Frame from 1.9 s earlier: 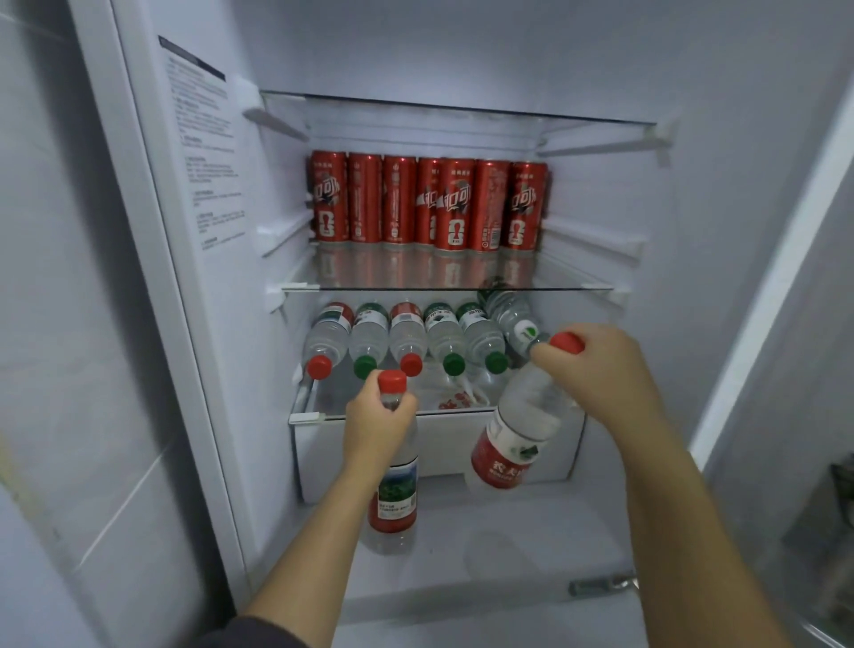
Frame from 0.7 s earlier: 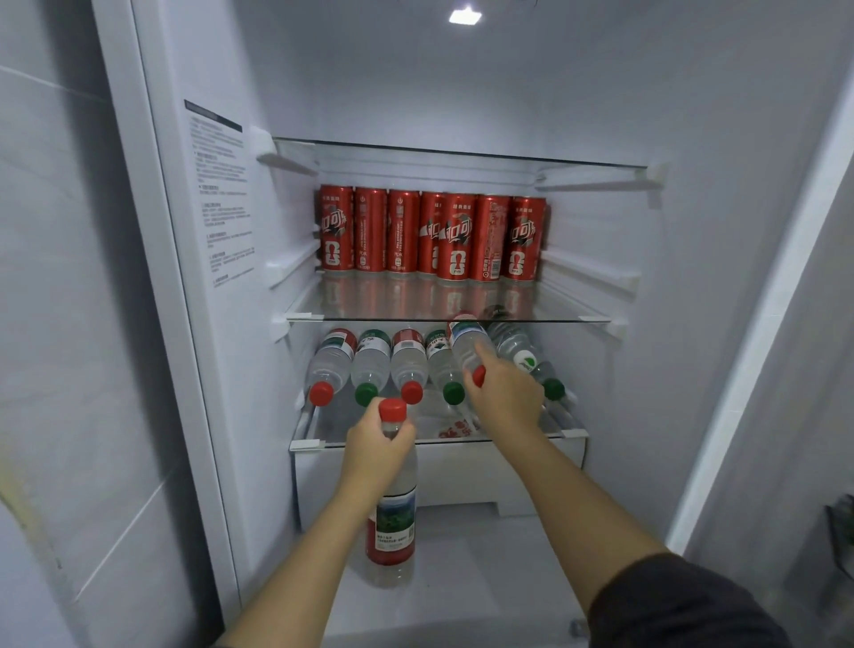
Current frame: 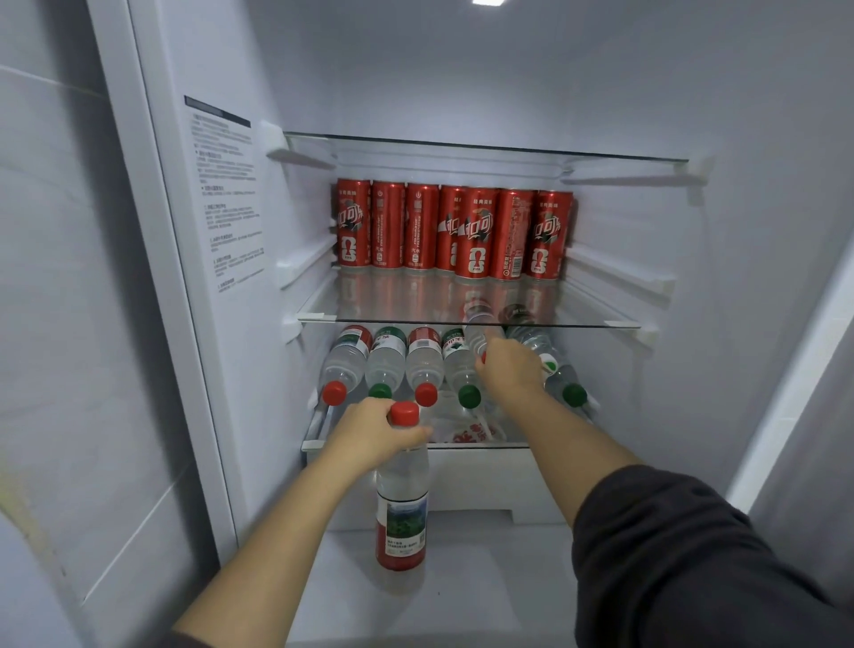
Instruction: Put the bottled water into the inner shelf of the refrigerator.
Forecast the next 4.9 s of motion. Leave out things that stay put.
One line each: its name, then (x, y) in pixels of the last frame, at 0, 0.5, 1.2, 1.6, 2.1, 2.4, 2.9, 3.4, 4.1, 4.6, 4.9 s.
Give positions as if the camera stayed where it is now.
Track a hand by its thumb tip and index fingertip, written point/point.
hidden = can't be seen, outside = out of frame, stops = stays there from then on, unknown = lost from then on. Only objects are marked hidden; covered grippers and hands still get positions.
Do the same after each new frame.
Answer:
red-capped water bottle with green landscape label: (402, 497) (413, 478) (454, 364) (452, 349) (448, 331) stops
left hand: (433, 429)/(401, 436) (440, 423)/(416, 418) (466, 407)/(464, 382) (471, 397)/(466, 360) (463, 362)/(456, 332) (466, 366)/(457, 329) (431, 397)/(418, 351) (393, 364)/(380, 358) (444, 443)/(413, 402) outside/(521, 565) outside
right hand: (484, 352)/(492, 350) (496, 390)/(501, 372) (517, 425)/(511, 434) (512, 423)/(519, 438) (512, 414)/(522, 432) (510, 407)/(515, 416) (491, 369)/(494, 382) (501, 381)/(506, 407) (501, 449)/(526, 407) outside/(648, 610) outside

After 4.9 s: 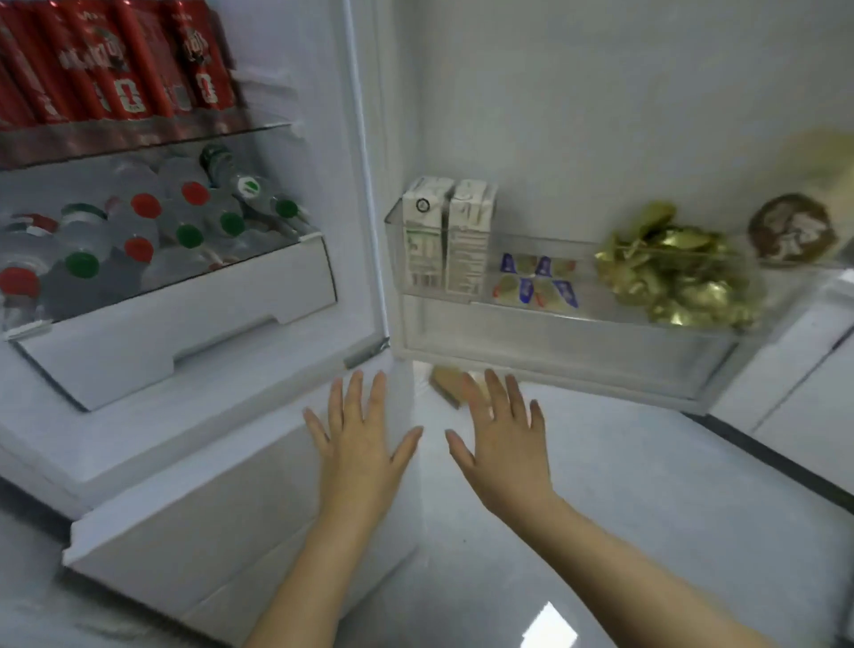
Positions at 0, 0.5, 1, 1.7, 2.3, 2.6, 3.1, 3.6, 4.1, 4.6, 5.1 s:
left hand: (416, 423)/(378, 379) (804, 627)/(752, 515) outside unknown
right hand: (451, 430)/(468, 384) outside unknown

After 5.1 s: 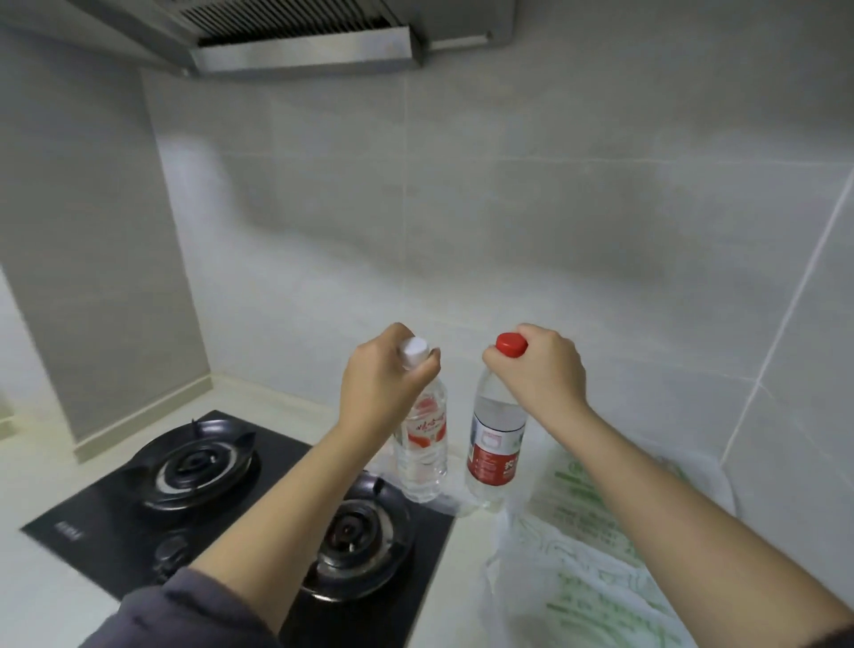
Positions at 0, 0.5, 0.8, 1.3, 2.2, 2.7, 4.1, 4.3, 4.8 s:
red-capped water bottle with red, white and blue label: (498, 426) (421, 600) outside outside outside outside (300, 494) (152, 494) outside
white-capped clear water bottle: (420, 426) (286, 622) outside outside outside outside (37, 594) outside hidden
left hand: (434, 348)/(414, 354) (304, 533)/(279, 537) (279, 614)/(248, 624) outside outside outside outside outside unknown
right hand: (495, 352)/(516, 365) (389, 539)/(406, 557) (382, 600)/(396, 612) (387, 613)/(403, 627) outside outside (170, 622)/(232, 542) outside/(57, 566) outside

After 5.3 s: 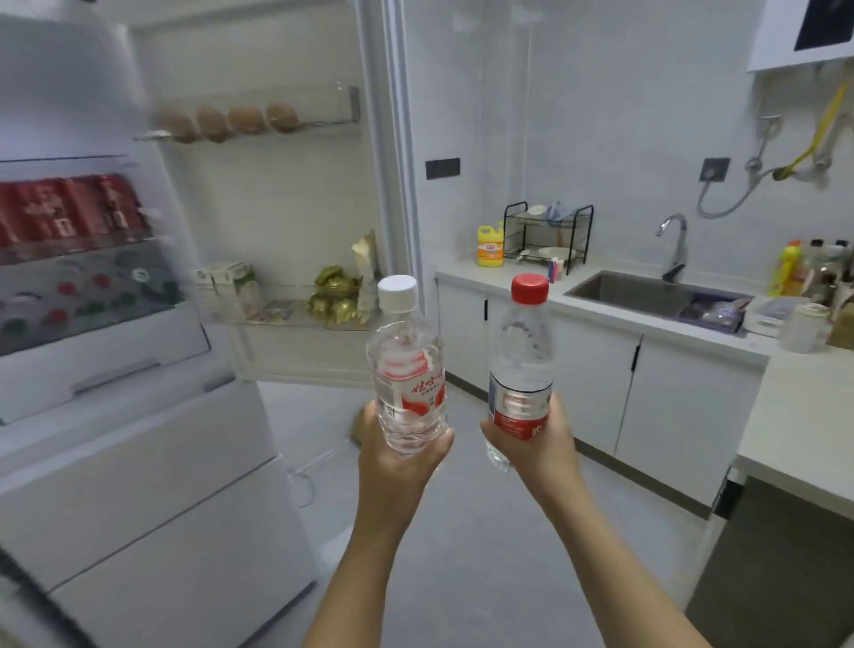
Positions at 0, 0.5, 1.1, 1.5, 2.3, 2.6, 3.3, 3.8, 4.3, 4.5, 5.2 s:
red-capped water bottle with red, white and blue label: (520, 374) (331, 359) (193, 347) (152, 338) (189, 353) (193, 347) (131, 312) (135, 327) (135, 323) (135, 328) (125, 343)
white-capped clear water bottle: (408, 374) (206, 376) outside outside outside (4, 406) outside (3, 354) (33, 346) (40, 358) (40, 371)
left hand: (455, 436)/(413, 400) (270, 426)/(219, 401) (103, 464)/(18, 454) (38, 453)/outside (89, 450)/outside (110, 440)/(27, 436) (44, 373)/outside (60, 378)/(12, 374) (79, 366)/(35, 364) (85, 377)/(46, 374) (79, 389)/(41, 387)
right hand: (483, 428)/(510, 400) (302, 421)/(328, 382) (175, 430)/(191, 385) (124, 425)/(152, 370) (164, 428)/(189, 385) (171, 415)/(194, 376) (111, 361)/(137, 344) (116, 368)/(138, 349) (120, 357)/(140, 338) (121, 361)/(137, 341) (116, 378)/(126, 358)

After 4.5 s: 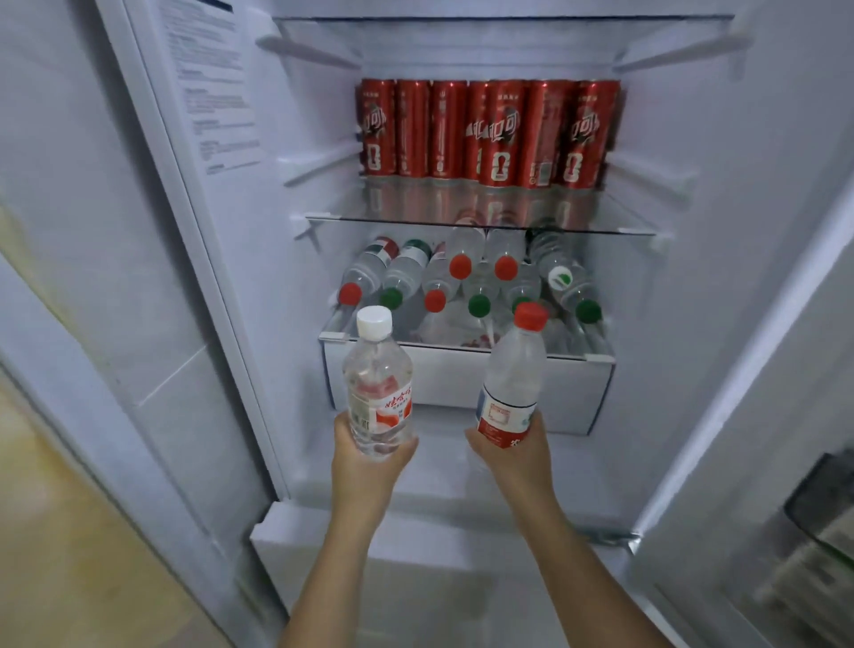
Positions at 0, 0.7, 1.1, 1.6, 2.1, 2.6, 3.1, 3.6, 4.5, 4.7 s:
red-capped water bottle with red, white and blue label: (511, 387) (481, 383) (474, 381) (475, 390) (453, 323) (410, 274) (416, 254) (422, 237) stops
white-capped clear water bottle: (379, 389) (379, 374) (374, 373) (352, 383) stops
left hand: (414, 443)/(375, 416) (403, 425)/(371, 395) (394, 371)/(347, 331) (369, 315)/(361, 313) (366, 312)/(358, 313) (363, 314)/(355, 316) (366, 315)/(357, 310) (365, 314)/(356, 305) (370, 315)/(361, 312) (376, 323)/(361, 323)
right hand: (467, 433)/(501, 406) (447, 430)/(472, 403) (471, 368)/(508, 343) (459, 328)/(481, 347) (468, 263)/(487, 291) (406, 284)/(422, 261) (404, 280)/(404, 245) (409, 263)/(419, 245) (419, 277)/(420, 243) (466, 337)/(465, 312)

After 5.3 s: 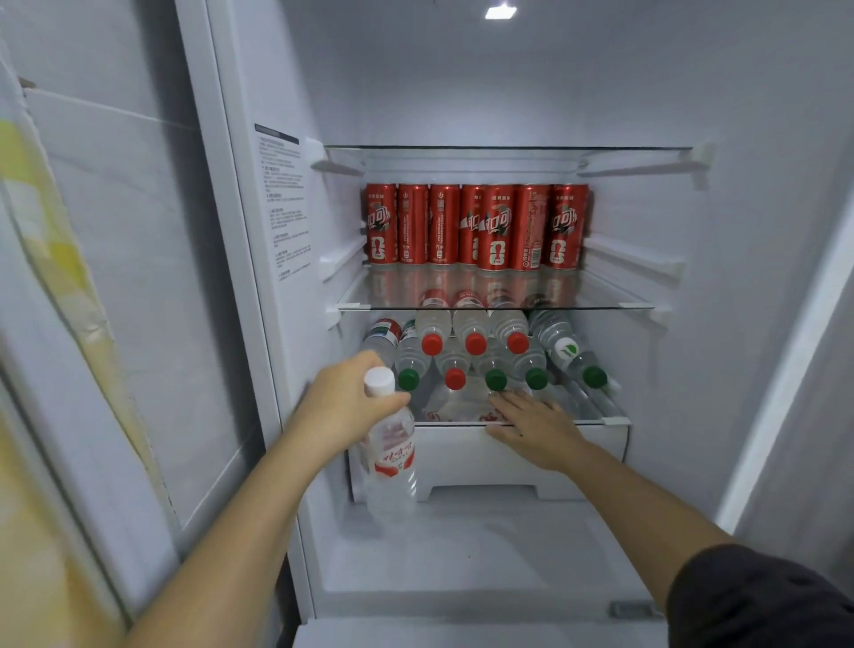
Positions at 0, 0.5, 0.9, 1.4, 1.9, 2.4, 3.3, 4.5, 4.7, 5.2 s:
white-capped clear water bottle: (390, 450) (384, 361) (394, 340) (392, 331) stops
left hand: (407, 393)/(384, 387) (407, 345)/(385, 327) (401, 381)/(403, 351) (377, 365)/(397, 321) (387, 355)/(388, 316) (372, 385)/(370, 376) (414, 369)/(416, 382) (488, 347)/(501, 352) (481, 331)/(494, 339) (451, 332)/(463, 345)
right hand: (490, 422)/(491, 389) (488, 425)/(492, 389) (489, 429)/(492, 389) (487, 425)/(489, 390) (485, 425)/(485, 400) (452, 386)/(446, 396) (478, 341)/(472, 357) (578, 350)/(556, 362) (562, 330)/(542, 345) (530, 321)/(510, 336)

